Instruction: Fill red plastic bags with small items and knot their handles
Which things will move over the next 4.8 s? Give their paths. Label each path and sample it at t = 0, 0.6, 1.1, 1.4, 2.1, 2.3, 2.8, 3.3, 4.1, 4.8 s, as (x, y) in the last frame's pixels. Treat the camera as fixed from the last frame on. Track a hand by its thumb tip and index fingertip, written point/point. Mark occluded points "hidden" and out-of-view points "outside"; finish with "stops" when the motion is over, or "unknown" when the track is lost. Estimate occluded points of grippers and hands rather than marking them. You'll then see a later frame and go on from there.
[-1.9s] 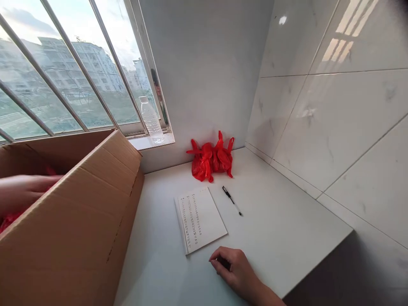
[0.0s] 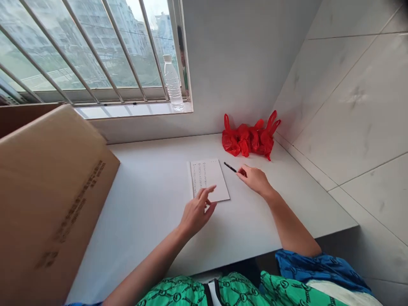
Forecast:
black and clear pen: (237, 172) (238, 204) (243, 197) (220, 194) (217, 192) (217, 192) (218, 191) (218, 188) (230, 204) (228, 216)
black pen cap: (228, 165) (224, 213) (215, 215) (220, 224) (219, 226) (220, 226) (220, 226) (220, 227) (216, 213) (224, 222)
left hand: (215, 203)/(216, 190) (224, 216)/(219, 225) (218, 211)/(210, 230) (223, 227)/(216, 237) (222, 231)/(216, 236) (222, 230)/(216, 236) (222, 231)/(215, 236) (222, 231)/(215, 235) (220, 216)/(222, 215) (222, 225)/(222, 226)
right hand: (238, 175)/(238, 177) (234, 200)/(231, 208) (244, 190)/(245, 203) (217, 195)/(216, 191) (211, 195)/(213, 198) (212, 195)/(213, 199) (213, 194)/(215, 198) (217, 191)/(219, 195) (224, 207)/(224, 213) (258, 202)/(248, 217)

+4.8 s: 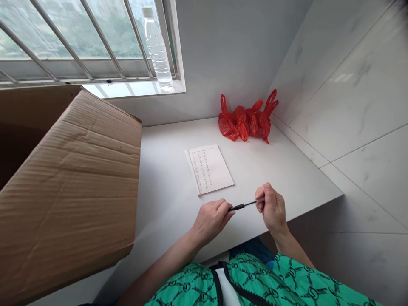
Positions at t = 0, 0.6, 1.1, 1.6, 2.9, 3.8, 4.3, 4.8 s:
black and clear pen: (249, 204) (259, 191) (252, 161) stops
black pen cap: (235, 208) (229, 188) (243, 148) hidden (246, 152) stops
knotted red plastic bag: (228, 126) (228, 126) (228, 126) (223, 124) (207, 167) (206, 168) (205, 174) (205, 173)
left hand: (233, 211)/(230, 212) (223, 199)/(225, 190) (222, 201)/(226, 196) (225, 213)/(229, 213) (190, 164)/(192, 163) (194, 165)/(196, 163) (199, 167)/(196, 171) (191, 164)/(188, 164)
right hand: (267, 186)/(257, 200) (259, 180)/(248, 184) (238, 160)/(234, 154) (219, 133)/(221, 132) (224, 162)/(217, 159) (213, 161)/(215, 159) (213, 162)/(219, 168) (216, 164)/(217, 161)

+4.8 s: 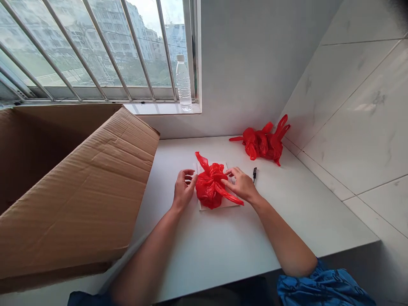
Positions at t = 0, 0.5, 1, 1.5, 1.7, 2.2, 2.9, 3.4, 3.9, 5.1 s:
knotted red plastic bag: (211, 186) (215, 189) (214, 188) (215, 192) (215, 191) (215, 192) (221, 185) (216, 184) (214, 184) (218, 189)
left hand: (198, 176)/(196, 175) (211, 185)/(211, 187) (203, 180)/(205, 176) (209, 187)/(208, 180) (207, 183)/(206, 178) (208, 177)/(209, 174) (201, 175)/(210, 177) (202, 177)/(194, 166) (209, 191)/(208, 192) (213, 176)/(208, 172)
right hand: (223, 179)/(225, 177) (219, 177)/(219, 180) (227, 171)/(227, 170) (221, 180)/(220, 171) (227, 175)/(229, 177) (223, 179)/(218, 174) (228, 174)/(225, 170) (234, 169)/(232, 163) (223, 193)/(227, 191) (231, 178)/(226, 174)

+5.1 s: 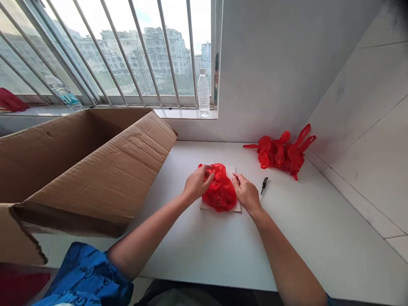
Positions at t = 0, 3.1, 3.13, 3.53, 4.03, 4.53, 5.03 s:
knotted red plastic bag: (266, 152) (235, 150) (231, 153) (211, 185) stops
right hand: (233, 180)/(230, 176) (242, 145)/(242, 147) (239, 149)/(239, 151) (227, 172)/(228, 174) (220, 182)/(218, 180) (225, 176)/(224, 173) (222, 178)/(226, 179)

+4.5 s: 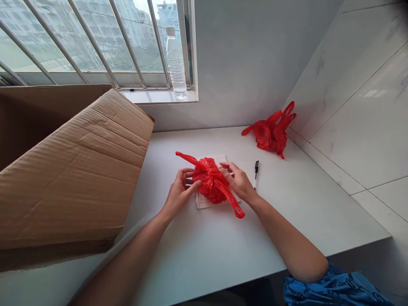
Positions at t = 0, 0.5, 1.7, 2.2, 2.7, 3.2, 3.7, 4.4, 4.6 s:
knotted red plastic bag: (210, 180) (210, 183) (212, 187) (211, 187) (212, 188) (213, 188) (214, 188) (213, 180) (215, 179)
left hand: (200, 181)/(197, 173) (202, 186)/(204, 173) (205, 188)/(204, 192) (215, 201)/(212, 175) unknown
right hand: (222, 171)/(219, 168) (220, 175)/(222, 174) (221, 173)/(221, 173) (210, 184)/(214, 166) (209, 186)/(215, 167) unknown

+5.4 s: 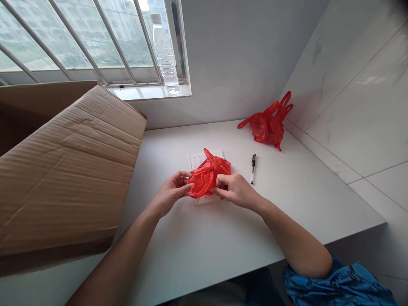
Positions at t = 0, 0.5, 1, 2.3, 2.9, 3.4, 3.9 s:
knotted red plastic bag: (209, 177) (207, 178) (209, 188) (205, 187) (211, 189) (210, 190) (210, 201)
left hand: (195, 183)/(193, 179) (190, 180)/(193, 170) (199, 185)/(201, 184) (206, 194)/(204, 174) (201, 185)/(199, 173) (211, 196)/(212, 183) (211, 200)/(207, 199)
right hand: (213, 190)/(224, 195) (230, 164)/(229, 164) (227, 173)/(228, 172) (202, 187)/(203, 169) (227, 164)/(227, 149) (222, 171)/(217, 167) (225, 171)/(221, 170)

